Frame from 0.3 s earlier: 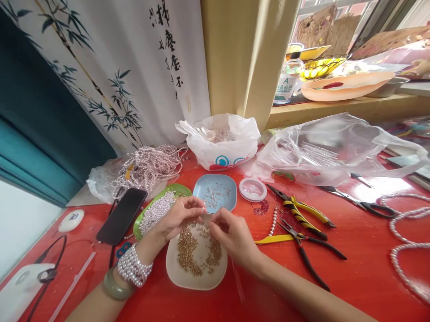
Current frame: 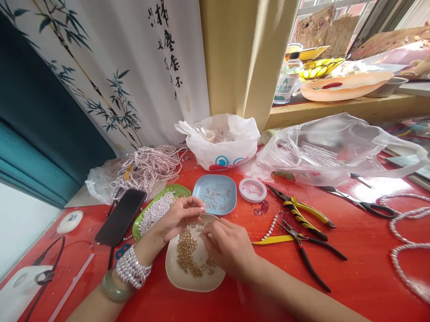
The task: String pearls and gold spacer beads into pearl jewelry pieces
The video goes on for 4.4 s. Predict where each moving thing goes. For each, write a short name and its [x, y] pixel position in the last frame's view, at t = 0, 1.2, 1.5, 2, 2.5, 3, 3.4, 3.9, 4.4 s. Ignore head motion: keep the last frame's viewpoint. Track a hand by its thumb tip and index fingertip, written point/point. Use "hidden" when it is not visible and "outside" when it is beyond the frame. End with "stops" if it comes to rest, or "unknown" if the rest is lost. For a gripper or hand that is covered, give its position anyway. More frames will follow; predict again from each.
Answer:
pearl and gold bead strand: [272, 226] [252, 220] [252, 220] [252, 220] [256, 219] stops
left hand: [205, 212]/[203, 208] [171, 208]/[177, 209] [184, 221]/[190, 228] [187, 224]/[185, 234] [206, 216]/[206, 214] stops
right hand: [207, 232]/[206, 240] [210, 231]/[210, 236] [210, 229]/[210, 236] [210, 228]/[210, 235] [210, 228]/[212, 238] [211, 225]/[214, 234] [211, 226]/[214, 234] [211, 226]/[213, 234] [210, 223]/[212, 231]

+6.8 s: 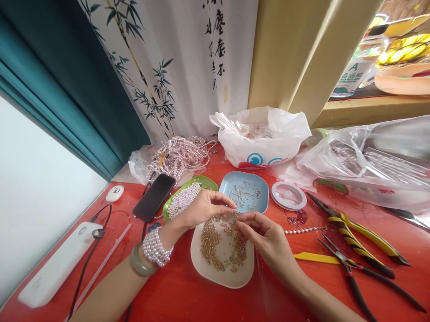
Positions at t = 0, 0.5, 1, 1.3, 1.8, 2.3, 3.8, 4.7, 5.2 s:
pearl and gold bead strand: [300, 231] [300, 232] [303, 230] [310, 229] [299, 231] [294, 236] [303, 234] stops
left hand: [235, 211]/[237, 209] [237, 214]/[237, 215] [239, 215]/[240, 217] [236, 210]/[238, 207] [233, 226]/[234, 233] [243, 219]/[241, 219] [236, 204]/[235, 203] [236, 205]/[236, 202] [217, 218]/[224, 225]
right hand: [238, 222]/[239, 223] [238, 222]/[238, 219] [238, 222]/[238, 228] [249, 217]/[248, 222] [291, 188]/[290, 194] [274, 193]/[274, 202] [245, 226]/[249, 233] [242, 219]/[242, 227] [246, 218]/[245, 224]

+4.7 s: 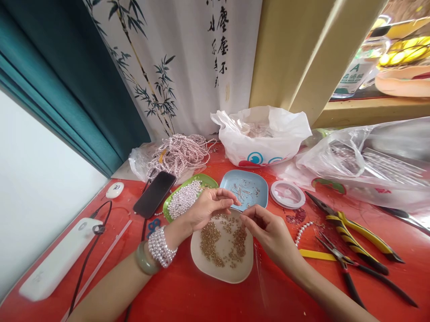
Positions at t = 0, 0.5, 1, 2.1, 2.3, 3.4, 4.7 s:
left hand: [236, 202]/[236, 199] [218, 215]/[223, 222] [212, 214]/[212, 223] [209, 188]/[211, 189] [216, 187]/[216, 186] [232, 202]/[232, 198] [215, 216]/[215, 224]
right hand: [242, 216]/[242, 224] [246, 215]/[245, 221] [244, 216]/[243, 222] [243, 218]/[242, 226] [241, 220]/[241, 230] [237, 222]/[241, 233] [238, 220]/[239, 229]

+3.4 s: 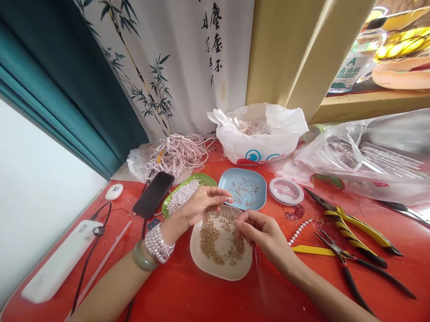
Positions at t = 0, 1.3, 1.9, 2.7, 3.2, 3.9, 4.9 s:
left hand: [230, 200]/[230, 197] [213, 214]/[214, 222] [213, 215]/[213, 222] [232, 204]/[229, 201] [232, 204]/[229, 204] [231, 206]/[231, 204] [204, 188]/[204, 188]

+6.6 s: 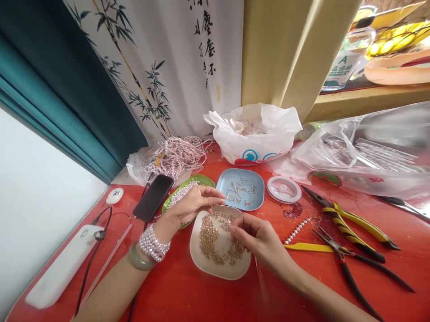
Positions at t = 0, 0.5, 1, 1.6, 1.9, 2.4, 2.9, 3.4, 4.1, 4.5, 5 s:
left hand: [223, 202]/[224, 198] [225, 203]/[227, 201] [226, 209]/[226, 207] [226, 211]/[223, 206] [227, 212]/[223, 207] [229, 212]/[226, 206] [230, 220]/[227, 213] [235, 227]/[229, 218] [233, 221]/[229, 214] [233, 220]/[230, 214] [230, 214]/[232, 202]
right hand: [230, 226]/[234, 237] [230, 225]/[234, 236] [230, 224]/[234, 236] [230, 222]/[235, 233] [231, 222]/[236, 233] [231, 223]/[234, 233] [231, 221]/[234, 230] [230, 220]/[232, 228] [231, 216]/[232, 224] stops

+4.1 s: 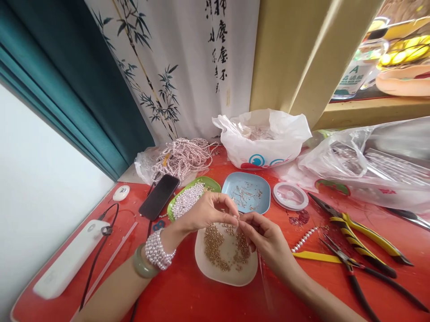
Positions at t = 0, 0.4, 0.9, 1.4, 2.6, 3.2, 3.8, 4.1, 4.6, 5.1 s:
pearl and gold bead strand: [303, 239] [303, 240] [304, 240] [308, 237] [308, 239] [307, 240] [308, 240] [307, 240] [285, 253] [292, 255]
left hand: [241, 225]/[237, 218] [241, 224]/[237, 218] [237, 218]/[239, 206] [215, 219]/[221, 225] [234, 206]/[233, 202] [236, 210]/[235, 207] [236, 212]/[235, 204] [234, 206]/[234, 204] [233, 195]/[235, 196] [250, 183]/[254, 184]
right hand: [239, 220]/[239, 228] [239, 219]/[240, 229] [240, 220]/[241, 229] [245, 216]/[245, 223] [240, 227]/[242, 238] [238, 227]/[242, 238] [239, 225]/[242, 236] [243, 221]/[245, 232] [275, 200]/[273, 205] [286, 193]/[283, 199]

